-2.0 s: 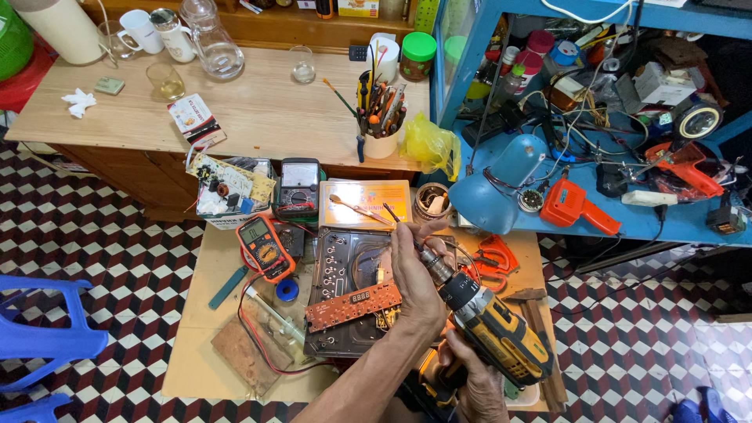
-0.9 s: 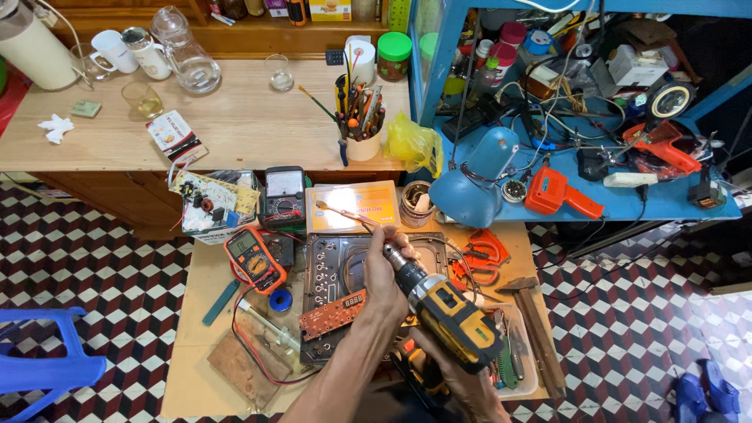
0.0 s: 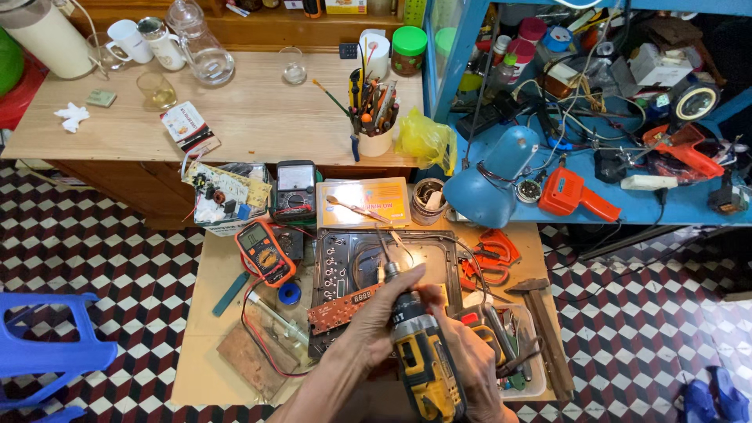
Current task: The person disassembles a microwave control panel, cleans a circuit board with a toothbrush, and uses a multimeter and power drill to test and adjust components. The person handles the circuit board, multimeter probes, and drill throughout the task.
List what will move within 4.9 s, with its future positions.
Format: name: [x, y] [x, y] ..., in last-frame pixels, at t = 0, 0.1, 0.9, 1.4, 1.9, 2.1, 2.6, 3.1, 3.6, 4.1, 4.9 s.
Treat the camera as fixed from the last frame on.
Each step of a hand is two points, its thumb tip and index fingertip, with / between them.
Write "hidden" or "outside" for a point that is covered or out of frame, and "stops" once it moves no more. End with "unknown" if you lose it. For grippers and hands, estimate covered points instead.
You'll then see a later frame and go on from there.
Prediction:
yellow and black cordless drill: [421, 352] [413, 367] [397, 388] [369, 350] outside outside [226, 373] [244, 351] stops
long brown and green display circuit board: [344, 309] [344, 309] [344, 309] [344, 309] [344, 309] [344, 309] [344, 309] [344, 309] [344, 309] [344, 309] [275, 302]
left hand: [415, 270]/[424, 286] [399, 276]/[401, 289] [391, 304]/[382, 320] [334, 302]/[343, 298] outside/[138, 417] [158, 388]/[147, 407] [253, 336]/[236, 346] [262, 330]/[249, 346] [236, 340]/[223, 328] [220, 321]/[220, 317] [285, 339]/[287, 342]
right hand: [425, 350]/[439, 302] [415, 358]/[422, 311] [403, 386]/[403, 359] [376, 374]/[383, 346] outside/[225, 404] outside/[303, 401] outside/[339, 422] outside/[334, 412] outside outside/[336, 417] [363, 383]/[372, 359]

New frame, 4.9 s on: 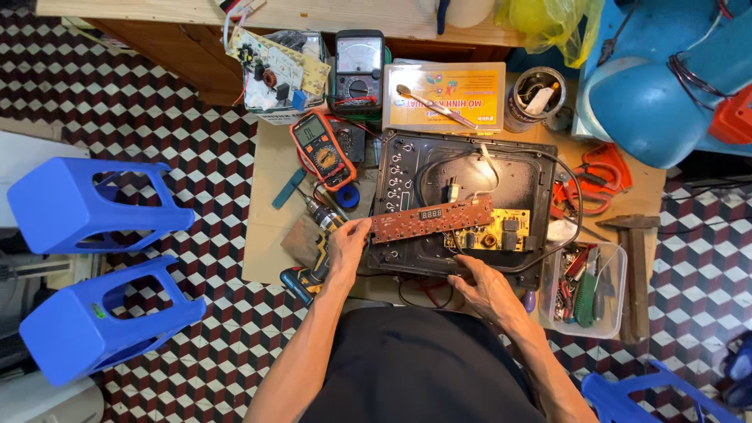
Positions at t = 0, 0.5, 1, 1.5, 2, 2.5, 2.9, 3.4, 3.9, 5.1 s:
long brown and green display circuit board: [431, 220] [436, 219] [437, 210] [445, 200] [547, 188] [598, 177] [610, 175] [606, 175] [597, 180] [568, 188]
left hand: [368, 221]/[368, 222] [372, 212]/[374, 209] [382, 214]/[377, 195] [375, 175]/[376, 164] [462, 151]/[460, 150] [523, 131]/[518, 133] [532, 142]/[530, 124] [524, 139]/[521, 126] [517, 138]/[512, 139] [496, 160]/[479, 149]
right hand: [451, 278]/[460, 255] [469, 244]/[468, 233] [469, 257]/[468, 248] [529, 230]/[511, 224] [610, 229]/[603, 217] [647, 228]/[638, 216] [655, 227]/[645, 216] [655, 226]/[643, 214] [645, 227]/[633, 217] [632, 230]/[619, 217]

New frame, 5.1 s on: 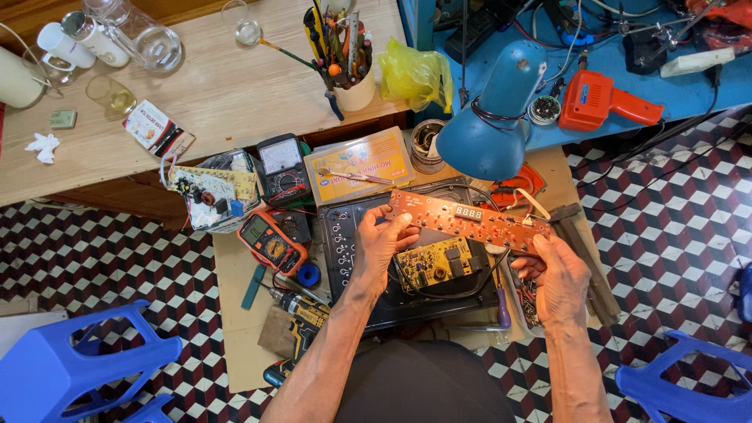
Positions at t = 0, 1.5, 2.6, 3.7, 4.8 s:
long brown and green display circuit board: [468, 222] [437, 230] [464, 241] [499, 200] [497, 200]
left hand: [406, 215]/[394, 208] [408, 235]/[406, 231] [425, 230]/[425, 229] [446, 188]/[444, 187] [452, 194]/[447, 187]
right hand: [541, 239]/[532, 229] [510, 243]/[500, 234] [527, 239]/[514, 232] [563, 194]/[552, 190] [560, 195]/[549, 191]

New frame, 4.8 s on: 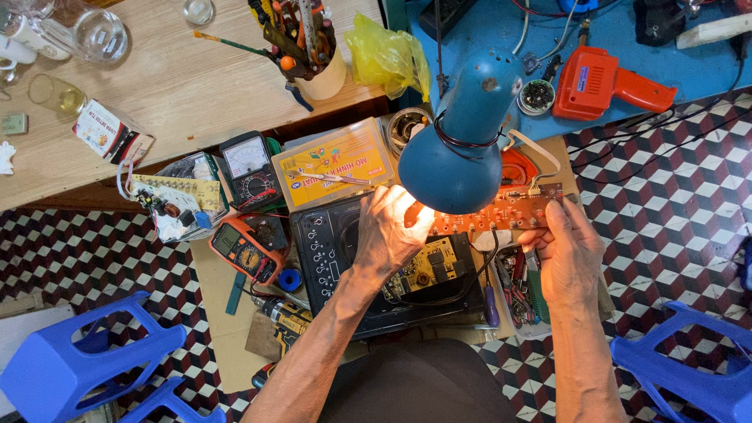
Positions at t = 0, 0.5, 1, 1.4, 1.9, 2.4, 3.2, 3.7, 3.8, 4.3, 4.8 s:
long brown and green display circuit board: [482, 215] [479, 216] [478, 215] [477, 215] [477, 212] [463, 217] [449, 226] [431, 230] stops
left hand: [428, 212]/[423, 202] [428, 217]/[422, 207] [424, 218]/[422, 201] [424, 219]/[421, 203] [433, 216]/[421, 204] [418, 213]/[412, 208] [408, 232]/[399, 222] [393, 240]/[385, 231] stops
right hand: [555, 206]/[544, 197] [553, 206]/[543, 197] [553, 204]/[542, 197] [551, 203]/[540, 196] [550, 205]/[541, 194] [535, 204]/[527, 195] [500, 214]/[497, 208] [506, 212]/[480, 216] [504, 214]/[479, 217] [484, 226]/[479, 205] [486, 224]/[482, 202]

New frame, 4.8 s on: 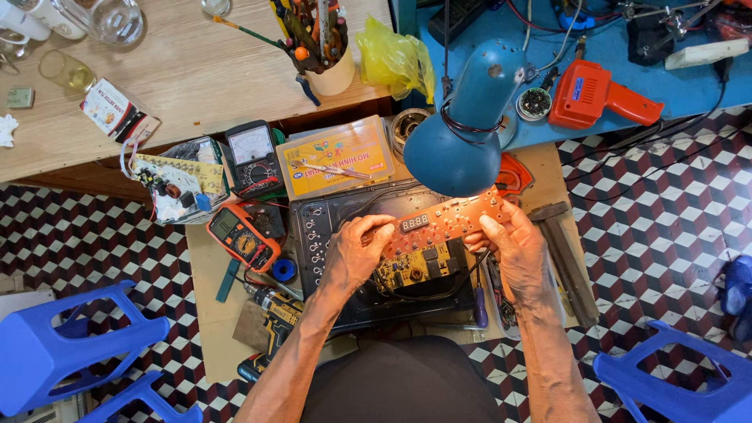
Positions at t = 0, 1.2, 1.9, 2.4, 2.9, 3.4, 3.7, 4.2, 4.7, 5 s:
long brown and green display circuit board: [435, 226] [376, 271] [194, 329] [214, 318] [217, 317] [224, 313] [221, 310] [222, 306] [216, 304] [216, 319]
red and black multimeter probes with leads: hidden hidden [415, 339] [415, 339] [415, 339] [407, 338] [374, 347] [333, 329] [352, 319] [347, 340]
left hand: [390, 230]/[390, 220] [347, 318]/[329, 292] [206, 342]/[218, 334] [219, 328]/[230, 323] [222, 329]/[234, 323] [226, 327]/[237, 321] [224, 324]/[236, 319] [225, 323]/[240, 317] [224, 323]/[238, 316] [219, 340]/[237, 332]
right hand: [486, 221]/[482, 201] [433, 226]/[429, 221] [291, 315]/[293, 293] [292, 324]/[292, 300] [287, 335]/[293, 313] [377, 330]/[377, 330] [372, 354]/[367, 350] [328, 345]/[330, 337] [353, 335]/[359, 325] [329, 359]/[330, 349]

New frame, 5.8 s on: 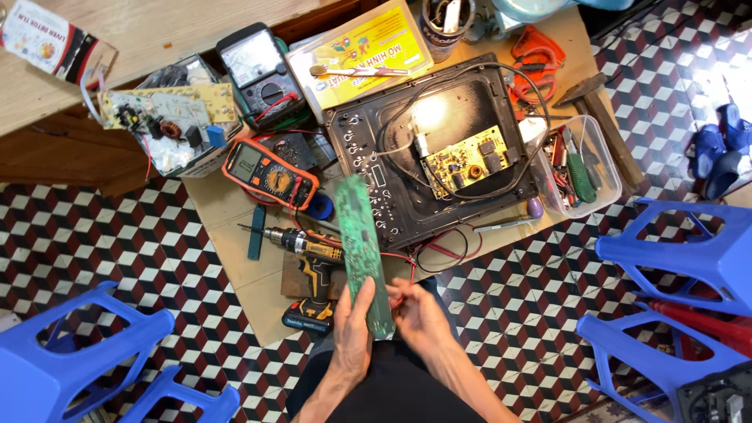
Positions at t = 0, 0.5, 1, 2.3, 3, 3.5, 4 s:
long brown and green display circuit board: [363, 255] [331, 241] [309, 223] [280, 211] [429, 160] [458, 126] [486, 128]
red and black multimeter probes with leads: [414, 268] [412, 284] [403, 313] [736, 237] [539, 146] [516, 139] [526, 117]
left hand: [365, 281]/[379, 276] [335, 265]/[349, 257] [315, 255]/[326, 252] [290, 241]/[303, 240] [447, 192]/[443, 180] [473, 155]/[465, 150] [467, 182]/[453, 154]
right hand: [407, 287]/[398, 281] [431, 281]/[418, 283] [429, 312]/[419, 325] outside [558, 152]/[540, 154] [521, 139]/[505, 150] [508, 121]/[502, 135]

